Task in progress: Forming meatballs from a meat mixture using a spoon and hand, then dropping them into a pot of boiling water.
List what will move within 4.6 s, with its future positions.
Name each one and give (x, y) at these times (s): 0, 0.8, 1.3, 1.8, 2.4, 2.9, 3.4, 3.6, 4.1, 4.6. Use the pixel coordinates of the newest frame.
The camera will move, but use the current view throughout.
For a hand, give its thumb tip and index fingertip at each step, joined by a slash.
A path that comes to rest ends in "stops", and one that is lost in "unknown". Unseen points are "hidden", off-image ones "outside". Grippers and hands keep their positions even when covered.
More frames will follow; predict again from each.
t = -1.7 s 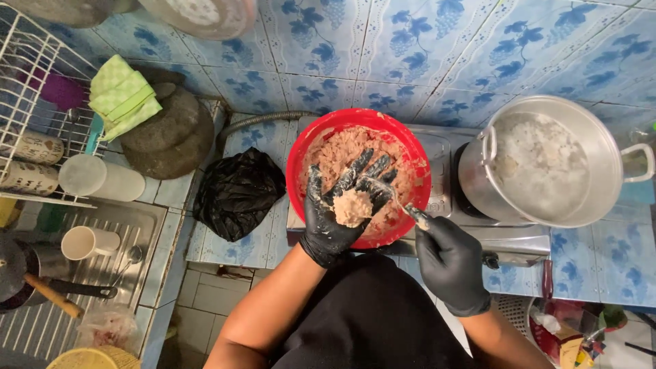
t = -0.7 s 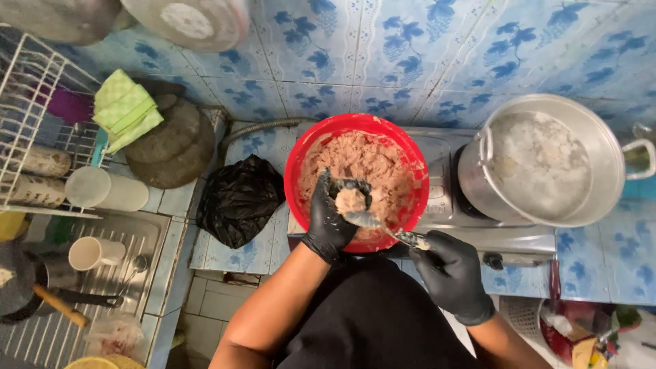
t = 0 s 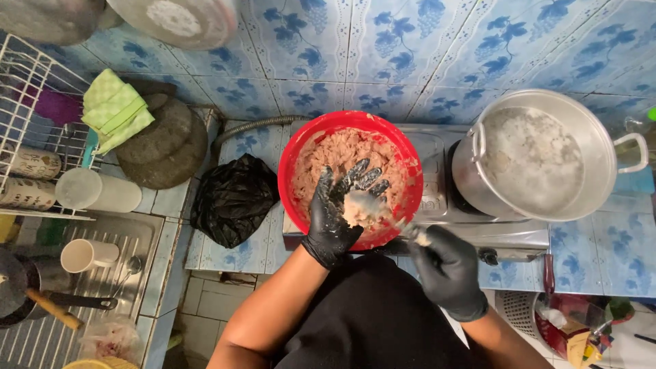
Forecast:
metal spoon: (390, 218) (395, 221) (384, 217) (389, 226) (401, 210) (384, 214) (386, 221) (378, 221) (384, 222) (434, 236)
pink meatball: (358, 209) (352, 207) (358, 206) (357, 212) (351, 208) (353, 208) (345, 208) (346, 212) (355, 202) (388, 214)
left hand: (330, 169)/(374, 161) (327, 175)/(373, 166) (323, 179)/(367, 165) (315, 176)/(372, 156) (332, 170)/(365, 161) (317, 176)/(361, 156) (300, 174)/(354, 149) (315, 176)/(357, 191) (332, 171)/(376, 164) (358, 176)/(400, 166)
right hand: (412, 242)/(404, 231) (425, 225)/(423, 248) (405, 244)/(398, 233) (407, 249)/(406, 258) (424, 235)/(421, 219) (407, 241)/(402, 227) (404, 247)/(397, 231) (400, 250)/(396, 255) (407, 248)/(401, 241) (454, 260)/(450, 260)

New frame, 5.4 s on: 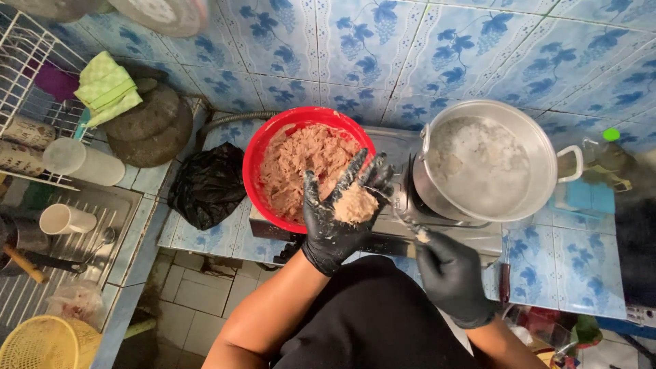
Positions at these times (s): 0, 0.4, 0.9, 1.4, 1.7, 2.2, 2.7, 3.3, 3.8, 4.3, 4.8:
metal spoon: (408, 218) (428, 207) (430, 205) (386, 185) (367, 195) (376, 193) (389, 195) (396, 208) (403, 196) (411, 196) (404, 195)
pink meatball: (355, 204) (371, 211) (374, 205) (346, 189) (338, 191) (344, 181) (353, 182) (361, 195) (365, 193) (356, 183) (366, 192)
left hand: (308, 168)/(368, 149) (347, 171)/(388, 168) (342, 163)/(392, 159) (297, 158)/(344, 133) (298, 159)/(348, 136) (303, 159)/(350, 137) (322, 157)/(351, 155) (326, 148)/(384, 146) (353, 163)/(388, 180) (350, 163)/(366, 156) (329, 149)/(378, 150)
right hand: (419, 245)/(412, 230) (447, 230)/(441, 226) (449, 228)/(451, 244) (412, 211)/(406, 205) (394, 215)/(390, 220) (398, 224)/(388, 205) (413, 220)/(405, 213) (421, 233)/(433, 253) (426, 215)/(422, 206) (433, 220)/(428, 222) (422, 210)/(414, 208)

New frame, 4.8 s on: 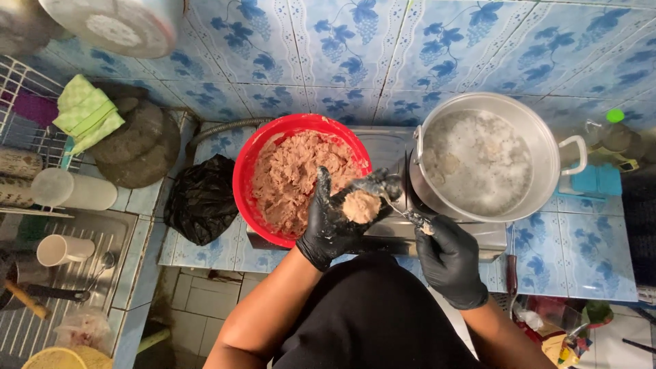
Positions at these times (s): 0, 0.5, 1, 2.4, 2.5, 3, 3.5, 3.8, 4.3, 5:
metal spoon: (400, 211) (407, 203) (410, 201) (393, 237) (397, 237) (504, 195) (524, 172) (499, 183) (471, 175) (393, 202)
pink meatball: (361, 207) (356, 207) (363, 204) (367, 215) (375, 214) (480, 176) (490, 171) hidden hidden hidden
left hand: (319, 165)/(371, 161) (309, 165)/(367, 158) (314, 168)/(373, 161) (329, 186)/(377, 170) (325, 198)/(374, 199) (305, 183)/(334, 175) (296, 187)/(322, 177) (297, 183)/(322, 180) (291, 185)/(313, 184) (313, 197)/(325, 197)
right hand: (420, 226)/(412, 225) (437, 231)/(426, 221) (424, 220)/(429, 219) (409, 250)/(405, 258) (417, 270)/(410, 250) (517, 203)/(508, 200) (543, 181)/(533, 171) (507, 189)/(507, 193) (478, 178)/(480, 188) (411, 216)/(402, 213)

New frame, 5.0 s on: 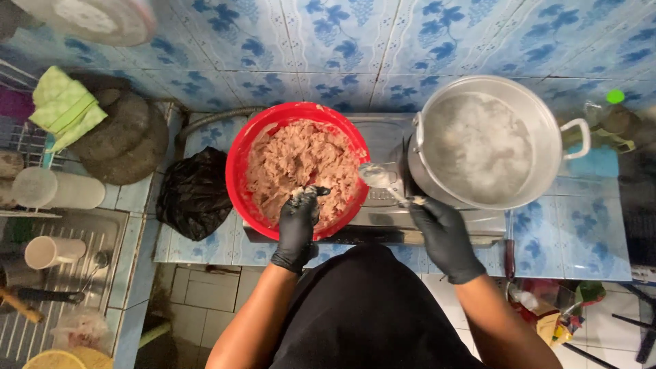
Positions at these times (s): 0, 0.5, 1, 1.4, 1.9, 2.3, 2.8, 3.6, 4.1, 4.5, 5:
metal spoon: (396, 193) (346, 179) (326, 169) (315, 178) (323, 177) (312, 180) (328, 172) (321, 189) (318, 199) stops
left hand: (312, 191)/(324, 190) (296, 195)/(284, 179) (282, 205)/(275, 211) (287, 208)/(280, 194) (281, 206)/(271, 218) (280, 206)/(269, 213) (273, 202)/(273, 214) (278, 207)/(269, 215) (281, 203)/(275, 198) (291, 215)/(283, 187) (277, 198)/(278, 177)
right hand: (415, 207)/(404, 204) (357, 191)/(357, 192) (333, 179)/(336, 177) (324, 186)/(327, 187) (332, 182)/(335, 183) (319, 186)/(323, 190) (330, 174)/(339, 181) (329, 198)/(338, 201) (327, 202)/(332, 209) (332, 198)/(335, 206) (341, 201)/(342, 209)

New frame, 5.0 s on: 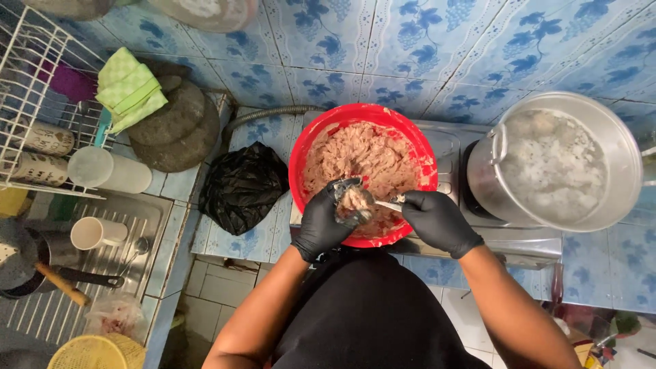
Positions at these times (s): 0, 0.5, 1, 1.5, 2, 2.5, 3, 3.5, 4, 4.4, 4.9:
metal spoon: (386, 205) (395, 207) (404, 200) (388, 209) (393, 205) (385, 207) (412, 186) (397, 175) (372, 196) (377, 198) (370, 199)
pink meatball: (355, 199) (359, 197) (341, 188) (351, 192) (344, 190) (352, 192) (334, 184) (320, 192) (325, 185) (316, 192) (310, 189)
left hand: (355, 199)/(354, 178) (375, 204)/(371, 185) (358, 184)/(360, 172) (346, 176)/(363, 175) (352, 180)/(359, 176) (356, 172)/(369, 170) (336, 177)/(338, 173) (312, 165)/(339, 156) (320, 177)/(327, 176) (308, 171)/(322, 174) (331, 175)/(331, 169)
right hand: (407, 209)/(405, 217) (415, 212)/(414, 222) (428, 210)/(422, 212) (404, 214)/(404, 214) (409, 215)/(411, 218) (402, 220)/(402, 219) (431, 205)/(432, 206) (399, 187)/(399, 185) (375, 204)/(381, 209) (390, 200)/(389, 204) (375, 205)/(381, 214)

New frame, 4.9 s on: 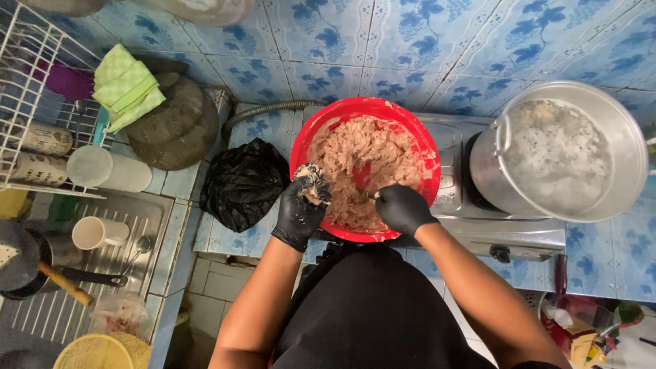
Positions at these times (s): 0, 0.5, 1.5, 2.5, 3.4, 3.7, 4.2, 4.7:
metal spoon: (373, 196) (381, 192) (401, 199) (404, 194) (376, 217) (390, 201) (380, 211) (397, 201)
pink meatball: (313, 187) (312, 179) (345, 183) (354, 194) (345, 200) (352, 203) (347, 195) (358, 190)
left hand: (333, 172)/(333, 166) (310, 163)/(330, 153) (344, 165)/(347, 166) (343, 177)/(365, 153) (328, 174)/(348, 146) (328, 179)/(345, 150) (323, 172)/(332, 143) (332, 179)/(359, 159)
right hand: (378, 202)/(384, 210) (397, 197)/(395, 202) (424, 206)/(423, 218) (426, 205)/(424, 213) (391, 233)/(387, 235) (404, 216)/(402, 214) (403, 236)/(394, 231) (415, 213)/(411, 210)

